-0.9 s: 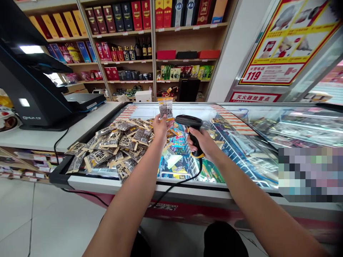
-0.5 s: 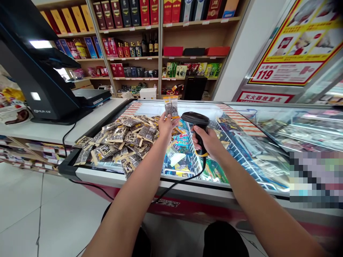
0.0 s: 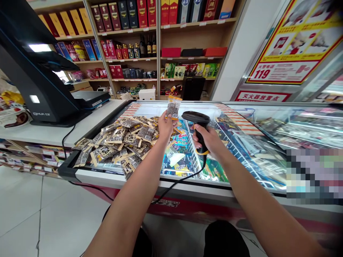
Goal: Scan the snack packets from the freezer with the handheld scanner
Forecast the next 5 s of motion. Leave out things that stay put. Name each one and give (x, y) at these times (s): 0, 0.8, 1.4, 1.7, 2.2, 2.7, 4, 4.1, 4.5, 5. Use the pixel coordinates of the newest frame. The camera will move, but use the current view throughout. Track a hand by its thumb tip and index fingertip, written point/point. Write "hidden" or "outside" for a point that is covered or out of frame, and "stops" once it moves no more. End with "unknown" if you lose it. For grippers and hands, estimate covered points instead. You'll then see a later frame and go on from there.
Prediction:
black and yellow handheld barcode scanner: (199, 126) (275, 116) (281, 114) (264, 116) (246, 120) (207, 123) (205, 131) (204, 131) (203, 135) (203, 135)
clear snack packet with tan edges: (174, 108) hidden hidden (225, 116) (183, 118) (185, 117) (174, 125) (174, 126) hidden hidden
left hand: (171, 113)/(169, 108) (208, 138)/(205, 130) (225, 124)/(224, 124) (213, 113)/(217, 117) (182, 119)/(181, 117) (185, 121)/(183, 117) (182, 134)/(179, 133) (183, 133)/(181, 132) (173, 138)/(163, 117) (151, 155)/(152, 152)
right hand: (193, 123)/(194, 129) (277, 106)/(267, 114) (289, 106)/(269, 113) (268, 107)/(253, 116) (245, 113)/(239, 121) (201, 119)/(202, 125) (199, 136)/(204, 136) (199, 137)/(204, 138) (206, 140)/(213, 120) (201, 143)/(210, 133)

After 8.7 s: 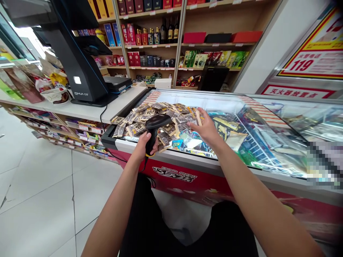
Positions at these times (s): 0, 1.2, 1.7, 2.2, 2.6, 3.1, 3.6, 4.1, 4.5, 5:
black and yellow handheld barcode scanner: (155, 128) (149, 127) (147, 120) (149, 118) (151, 120) (153, 123) (156, 126) (156, 123) (170, 120) (169, 119)
clear snack packet with tan edges: (197, 118) (232, 117) (263, 132) hidden hidden hidden hidden hidden hidden hidden
clear snack packet with tan edges: hidden hidden hidden (173, 115) (176, 118) (180, 118) (181, 110) (186, 107) (199, 102) (189, 103)
left hand: (152, 132)/(157, 136) (146, 128)/(157, 131) (145, 119)/(155, 125) (143, 117)/(154, 124) (145, 119)/(155, 125) (149, 125)/(158, 128) (151, 129)/(158, 134) (153, 126)/(156, 133) (168, 124)/(164, 130) (166, 124)/(162, 133)
right hand: (185, 123)/(191, 109) (228, 114)/(235, 111) (265, 130)/(265, 132) (180, 123)/(179, 113) (170, 122)/(171, 115) (172, 122)/(184, 109) (183, 106)/(188, 109) (190, 104)/(193, 108) (203, 96)/(205, 99) (189, 98)/(195, 102)

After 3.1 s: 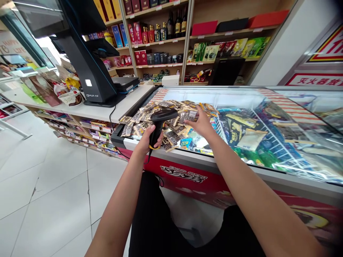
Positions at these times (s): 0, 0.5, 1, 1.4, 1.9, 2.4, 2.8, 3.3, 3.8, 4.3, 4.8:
black and yellow handheld barcode scanner: (160, 122) (163, 125) (164, 121) (179, 120) (174, 121) (177, 122) (178, 122) (174, 122) (173, 121) (190, 113) (153, 122)
clear snack packet with tan edges: (189, 116) (189, 108) (195, 104) (209, 98) (198, 100) (201, 105) (202, 105) (239, 113) (299, 132) hidden hidden
left hand: (155, 124)/(165, 127) (158, 129)/(166, 133) (160, 125)/(164, 132) (175, 123)/(171, 129) (173, 123)/(170, 132) (175, 127)/(169, 135) (175, 127)/(170, 138) (171, 125)/(169, 134) (168, 124)/(172, 129) (187, 114)/(188, 120) (150, 124)/(156, 132)
right hand: (180, 120)/(192, 106) (192, 104)/(197, 106) (199, 101)/(203, 105) (213, 91)/(217, 95) (198, 95)/(205, 99) (202, 97)/(213, 103) (201, 98)/(211, 105) (244, 106)/(250, 110) (297, 131)/(307, 132) (238, 117)/(239, 114) (172, 144)/(180, 133)

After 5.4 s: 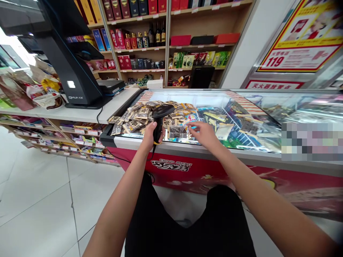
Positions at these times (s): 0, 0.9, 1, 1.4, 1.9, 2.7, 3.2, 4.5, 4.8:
black and yellow handheld barcode scanner: (160, 118) (168, 123) (169, 123) (169, 123) (168, 123) (182, 111) (185, 113) (221, 112) (213, 110)
clear snack packet with tan edges: (178, 131) (188, 113) (189, 115) (190, 127) (188, 122) (198, 95) (200, 96) (256, 126) (256, 128)
left hand: (158, 120)/(163, 125) (165, 127)/(164, 132) (165, 127)/(165, 132) (165, 127)/(166, 132) (165, 126)/(165, 133) (181, 114)/(179, 122) (185, 116)/(180, 124) (222, 105)/(223, 116) (212, 104)/(216, 115)
right hand: (186, 129)/(185, 128) (187, 113)/(185, 108) (183, 119)/(182, 110) (184, 121)/(187, 114) (179, 124)/(181, 115) (195, 92)/(197, 94) (198, 93)/(198, 94) (255, 122)/(259, 124) (255, 123)/(259, 121)

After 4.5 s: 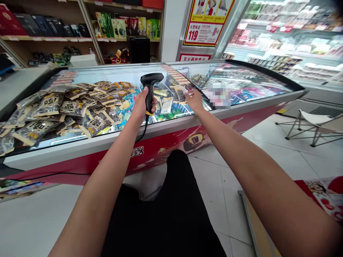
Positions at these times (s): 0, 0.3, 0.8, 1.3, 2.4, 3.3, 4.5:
black and yellow handheld barcode scanner: (151, 86) (141, 84) (70, 90) (65, 101) (91, 96) (94, 100) (107, 100)
left hand: (148, 77)/(155, 90) (137, 77)/(147, 90) (60, 86)/(86, 99) (55, 100)/(79, 114) (86, 102)/(101, 107) (85, 103)/(103, 109) (104, 101)/(113, 108)
right hand: (184, 91)/(187, 93) (184, 92)/(186, 90) (117, 111)/(117, 108) (110, 124)/(108, 119) (127, 84)/(132, 85) (127, 84)/(132, 86) unknown

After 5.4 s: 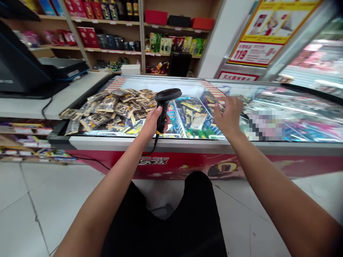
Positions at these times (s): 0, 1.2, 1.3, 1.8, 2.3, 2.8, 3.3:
black and yellow handheld barcode scanner: (165, 102) (139, 109) (143, 111) (149, 113) (149, 113) (146, 113) (146, 112)
clear snack packet with tan edges: hidden (172, 102) (169, 99) (185, 101) (198, 103) (208, 105) (210, 103)
left hand: (162, 101)/(166, 113) (136, 112)/(143, 116) (140, 116)/(144, 120) (149, 118)/(149, 123) (147, 117)/(147, 122) (143, 116)/(145, 121) (145, 116)/(144, 121)
right hand: (214, 104)/(213, 100) (165, 107)/(167, 99) (163, 102)/(165, 92) unknown

